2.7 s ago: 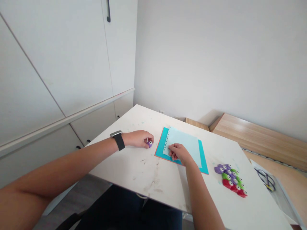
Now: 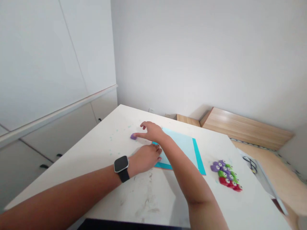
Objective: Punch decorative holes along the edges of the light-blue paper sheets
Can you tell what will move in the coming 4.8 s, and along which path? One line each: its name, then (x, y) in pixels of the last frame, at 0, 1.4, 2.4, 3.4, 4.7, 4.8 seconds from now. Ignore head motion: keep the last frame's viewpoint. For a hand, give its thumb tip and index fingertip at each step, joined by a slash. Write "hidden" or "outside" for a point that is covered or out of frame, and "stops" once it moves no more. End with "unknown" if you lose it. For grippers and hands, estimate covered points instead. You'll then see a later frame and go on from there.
purple craft punch: hidden (160, 147) (153, 153) (154, 153) (157, 156) (158, 155)
right hand: (138, 135)/(143, 129) (161, 152)/(163, 148) (160, 164)/(162, 149) stops

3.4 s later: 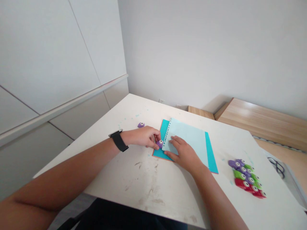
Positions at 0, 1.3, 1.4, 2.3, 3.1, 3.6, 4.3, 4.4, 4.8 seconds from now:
purple craft punch: (160, 144) (163, 147) (163, 146) (163, 147) (163, 148) (163, 150) (162, 150) (162, 149) (159, 152)
left hand: (159, 150)/(160, 143) (163, 154)/(164, 146) (163, 153)/(164, 145) (163, 144)/(159, 142) (166, 147)/(160, 146) (166, 151)/(160, 150) (166, 155)/(164, 151) (166, 153)/(163, 150) (160, 160)/(162, 152)
right hand: (166, 153)/(168, 141) (166, 154)/(168, 142) (166, 154)/(169, 142) (175, 141)/(175, 140) (169, 145)/(169, 148) (165, 149)/(167, 151) (165, 152)/(168, 151) (164, 151)/(168, 151) (169, 144)/(169, 144)

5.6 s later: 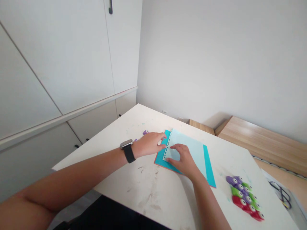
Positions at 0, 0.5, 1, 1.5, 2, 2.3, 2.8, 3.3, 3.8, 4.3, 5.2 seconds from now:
light-blue paper sheet: (188, 149) (188, 150) (185, 143) (183, 137) (185, 147) (186, 148) (185, 147) (184, 146) (184, 147) (185, 146) (183, 149)
left hand: (166, 147)/(166, 140) (174, 143)/(170, 138) (178, 131)/(176, 130) (181, 156)/(181, 156) (175, 160)/(173, 160) (173, 157)/(172, 157) (173, 156)/(171, 153) (181, 171)/(187, 170) (176, 164)/(173, 163) (177, 159)/(174, 158) unknown
right hand: (169, 159)/(171, 148) (167, 162)/(171, 147) (187, 143)/(188, 139) (189, 160)/(191, 151) (186, 167)/(184, 169) (188, 167)/(188, 170) (188, 166)/(189, 168) (189, 166)/(189, 163) (185, 171)/(186, 169) (185, 165)/(187, 170) (193, 170)/(195, 169)

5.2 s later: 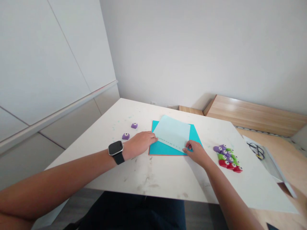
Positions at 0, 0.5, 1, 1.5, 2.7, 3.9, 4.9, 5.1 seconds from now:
light-blue paper sheet: (173, 133) (173, 133) (179, 141) (194, 153) (170, 154) (174, 151) (178, 144) (179, 143)
right hand: (184, 149)/(186, 148) (185, 152)/(182, 150) (202, 131)/(200, 133) (175, 113)/(180, 117) (164, 125)/(163, 125) (164, 126)/(163, 126) (173, 119)/(172, 120) (174, 118)/(174, 119)

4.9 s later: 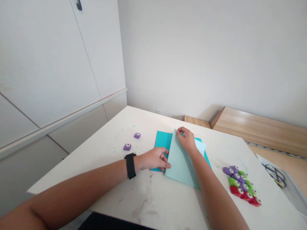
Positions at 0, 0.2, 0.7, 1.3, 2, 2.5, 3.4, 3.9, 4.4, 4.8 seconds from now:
light-blue paper sheet: (183, 161) (184, 160) (181, 164) (166, 119) (166, 131) (191, 114) (188, 121) (187, 125) (183, 140) (180, 156)
left hand: (173, 168)/(170, 157) (172, 170)/(170, 161) (172, 160)/(168, 158) (151, 130)/(159, 128) (162, 141)/(162, 137) (167, 147)/(172, 139) (163, 142)/(159, 133) (159, 146)/(159, 136) (160, 150)/(157, 143) (162, 146)/(162, 150)
right hand: (178, 131)/(178, 133) (180, 130)/(179, 131) (178, 132)/(177, 132) (192, 142)/(189, 130) (177, 148)/(176, 142) (206, 122)/(204, 118) unknown

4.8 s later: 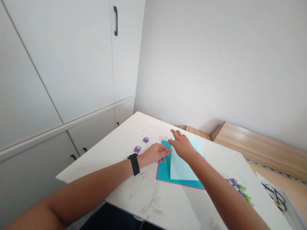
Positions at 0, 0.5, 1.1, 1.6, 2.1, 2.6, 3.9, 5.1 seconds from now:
light-blue paper sheet: (186, 161) (180, 166) (179, 174) (183, 168) (183, 169) (183, 169) (179, 175) (177, 183)
purple craft punch: (228, 182) (228, 182) (228, 182) (229, 180) (229, 177) (202, 149) (171, 146) (167, 140)
left hand: (171, 150)/(170, 154) (169, 153)/(165, 155) (171, 153)/(165, 157) (171, 153)/(168, 151) (171, 153)/(169, 151) (171, 152)/(168, 153) (170, 153)/(168, 143) (168, 145)/(167, 139)
right hand: (174, 145)/(172, 143) (169, 143)/(167, 141) (176, 142)/(174, 141) (229, 179)/(231, 177) (227, 178)/(227, 176) (201, 150)/(201, 149) (170, 148)/(169, 148) (173, 144)/(174, 140)

